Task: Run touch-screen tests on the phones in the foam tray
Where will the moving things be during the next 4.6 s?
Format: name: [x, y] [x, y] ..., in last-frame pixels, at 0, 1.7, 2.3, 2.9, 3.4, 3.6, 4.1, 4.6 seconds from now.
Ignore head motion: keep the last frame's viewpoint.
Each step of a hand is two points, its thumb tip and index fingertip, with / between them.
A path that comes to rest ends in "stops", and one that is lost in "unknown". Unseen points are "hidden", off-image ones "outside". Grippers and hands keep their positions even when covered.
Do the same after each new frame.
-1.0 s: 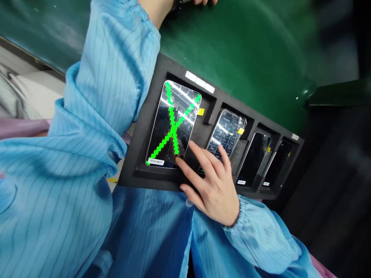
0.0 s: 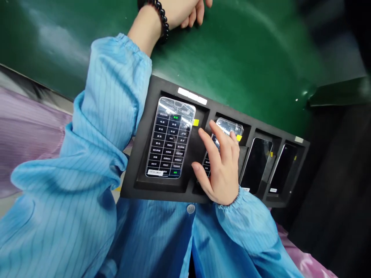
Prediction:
smartphone with protective film: [170, 138] [170, 138] [170, 138] [170, 138] [173, 156] [222, 195] [218, 217] [230, 222]
left hand: outside/[209, 9] outside/[207, 8] [193, 79]/[192, 84] [181, 120]/[169, 117] [185, 141]/[185, 122] [274, 217]/[260, 181] [235, 220]/[238, 190] [257, 256]/[263, 207]
right hand: [193, 158]/[198, 129] [157, 197]/[153, 173] [174, 210]/[170, 181] [210, 200]/[201, 184] [226, 216]/[240, 189] [204, 242]/[255, 194] [249, 265]/[257, 209] outside/[266, 217]

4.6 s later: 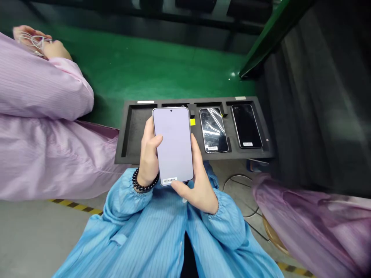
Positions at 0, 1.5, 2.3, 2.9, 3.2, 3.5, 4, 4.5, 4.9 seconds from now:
smartphone with protective film: [173, 146] [189, 162] [190, 163] [140, 129] [138, 122] [136, 117] stops
left hand: [161, 133]/[165, 114] [185, 149]/[192, 138] [182, 148]/[192, 133] [130, 119]/[136, 112] unknown
right hand: [168, 180]/[191, 133] [188, 150]/[194, 163] [195, 122]/[181, 129] [245, 141]/[222, 149] [227, 145]/[213, 150] [224, 144]/[211, 147] stops

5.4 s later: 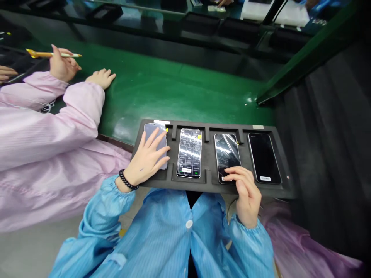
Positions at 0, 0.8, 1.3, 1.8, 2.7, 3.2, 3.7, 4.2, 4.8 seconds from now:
smartphone with protective film: [156, 145] [156, 145] [156, 145] [156, 145] [156, 145] [156, 145] [156, 140] [158, 73] [130, 59]
black foam phone tray: [209, 156] [209, 156] [209, 156] [209, 156] [209, 156] [209, 156] [204, 156] [190, 107] [178, 80]
left hand: [166, 157]/[170, 150] [137, 163]/[126, 145] [133, 160]/[126, 147] [136, 164]/[128, 147] [152, 163]/[156, 148] [153, 164]/[152, 143] [175, 175]/[185, 158] [156, 129]/[154, 121] [157, 130]/[159, 123]
right hand: [237, 180]/[223, 182] [235, 177]/[221, 179] [233, 176]/[219, 178] [232, 176]/[219, 178] [201, 166]/[199, 153] [214, 166]/[218, 148] [274, 173]/[293, 160] [221, 145]/[240, 136] [208, 105]/[217, 96]

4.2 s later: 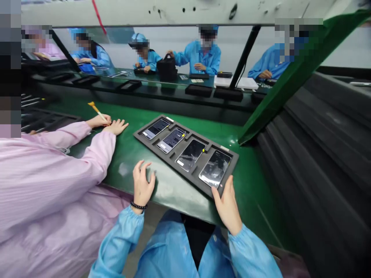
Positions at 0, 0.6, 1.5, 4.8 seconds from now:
smartphone with protective film: [156, 129] [135, 118] [135, 117] [90, 140]
black foam phone tray: [183, 150] [172, 128] [168, 124] [129, 124]
left hand: [152, 173]/[151, 165] [153, 173]/[155, 166] [147, 173]/[152, 170] [191, 277]/[204, 268]
right hand: [214, 186]/[230, 175] [198, 147]/[204, 140] [203, 126]/[206, 126] unknown

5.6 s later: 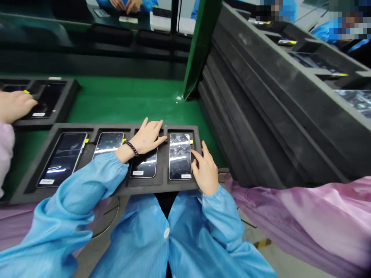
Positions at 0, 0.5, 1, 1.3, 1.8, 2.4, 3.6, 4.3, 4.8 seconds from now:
left hand: [166, 136]/[163, 119] [158, 145]/[160, 123] [152, 139]/[150, 121] [145, 150]/[142, 121] [142, 127]/[143, 123] [147, 138]/[145, 122] [142, 124]/[143, 121] [135, 140]/[141, 133] [137, 139]/[141, 134]
right hand: [197, 159]/[190, 150] [198, 160]/[187, 150] [193, 156]/[198, 137] [190, 157]/[196, 138] [189, 156]/[191, 138] [182, 150]/[179, 156] [186, 143]/[183, 132] [176, 144]/[173, 136] [189, 143]/[186, 134]

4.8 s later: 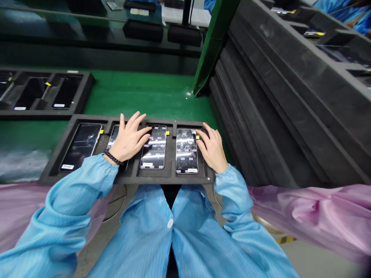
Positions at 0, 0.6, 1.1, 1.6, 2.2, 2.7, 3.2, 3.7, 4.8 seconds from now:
left hand: [149, 134]/[152, 128] [152, 135]/[157, 128] [156, 135]/[161, 124] [145, 146]/[151, 138] [142, 151]/[150, 139] [150, 156]/[156, 145] [150, 159]/[158, 148] [144, 166]/[152, 154] [136, 180]/[145, 168]
right hand: [198, 140]/[196, 131] [196, 139]/[193, 131] [195, 147]/[191, 142] [188, 150]/[184, 142] [192, 159]/[188, 151] unknown

